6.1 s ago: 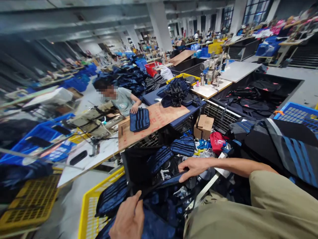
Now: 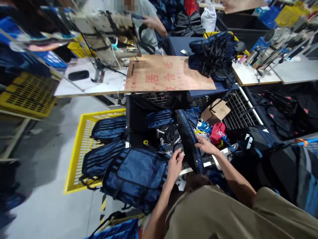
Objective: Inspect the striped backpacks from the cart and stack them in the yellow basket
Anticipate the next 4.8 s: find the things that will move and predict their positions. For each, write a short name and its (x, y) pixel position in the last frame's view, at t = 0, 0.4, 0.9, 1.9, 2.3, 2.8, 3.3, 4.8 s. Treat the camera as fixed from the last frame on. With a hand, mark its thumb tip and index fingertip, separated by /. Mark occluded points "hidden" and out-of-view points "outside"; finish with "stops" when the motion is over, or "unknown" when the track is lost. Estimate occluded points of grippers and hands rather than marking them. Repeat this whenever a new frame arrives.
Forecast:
blue backpack panel with black stripes: (189, 141) (191, 151) (186, 162) (209, 145) (191, 146) (173, 193) (206, 183) (199, 189)
left hand: (182, 153)/(182, 149) (196, 154)/(195, 155) (186, 154)/(184, 157) (86, 204)/(78, 195) (155, 186)/(146, 161) (158, 167)/(146, 161) outside/(212, 226) (165, 213)/(154, 204)

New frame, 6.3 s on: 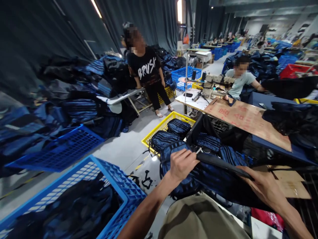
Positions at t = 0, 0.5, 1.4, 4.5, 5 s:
blue backpack panel with black stripes: (224, 176) (217, 169) (176, 154) (181, 168) (181, 168)
blue backpack panel with black stripes: (209, 142) (209, 142) (209, 142) (219, 131) (238, 146)
left hand: (199, 157)/(195, 162) (178, 177)/(176, 171) (159, 138)/(154, 135) (218, 149)/(215, 152) (214, 140)/(211, 143)
right hand: (242, 177)/(235, 172) (241, 157)/(238, 161) (192, 142)/(190, 147) (218, 158)/(214, 160) (223, 165)/(225, 175)

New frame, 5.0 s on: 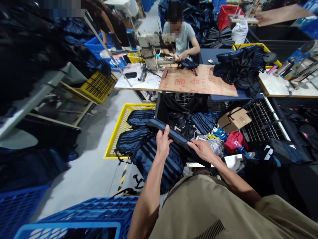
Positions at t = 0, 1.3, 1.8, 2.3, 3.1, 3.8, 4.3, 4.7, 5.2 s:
blue backpack panel with black stripes: (176, 139) (182, 145) (222, 136) (193, 134) (198, 155) (197, 136) (200, 148) (217, 134) (205, 140)
left hand: (171, 126)/(170, 128) (179, 129)/(175, 133) (133, 141)/(130, 141) (186, 130)/(184, 127) (177, 144)/(177, 145) (176, 141)/(179, 141) (184, 145)/(180, 145) (178, 175)/(175, 169) (144, 148)/(148, 143)
right hand: (189, 143)/(194, 150) (189, 151)/(189, 145) (240, 118)/(236, 121) (193, 156)/(192, 144) (216, 162)/(220, 159) (210, 132)/(208, 125) (212, 137)/(202, 129) unknown

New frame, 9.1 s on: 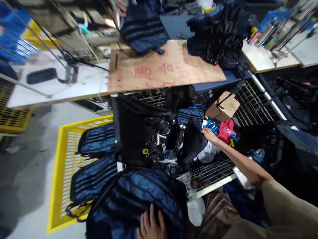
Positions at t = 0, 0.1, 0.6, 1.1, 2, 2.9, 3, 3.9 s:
blue backpack panel with black stripes: (191, 141) (195, 146) outside outside outside hidden hidden hidden
right hand: (202, 132)/(201, 134) (205, 136)/(205, 139) (241, 238)/(244, 238) outside (239, 177)/(232, 166) outside/(233, 238) outside/(233, 235) outside

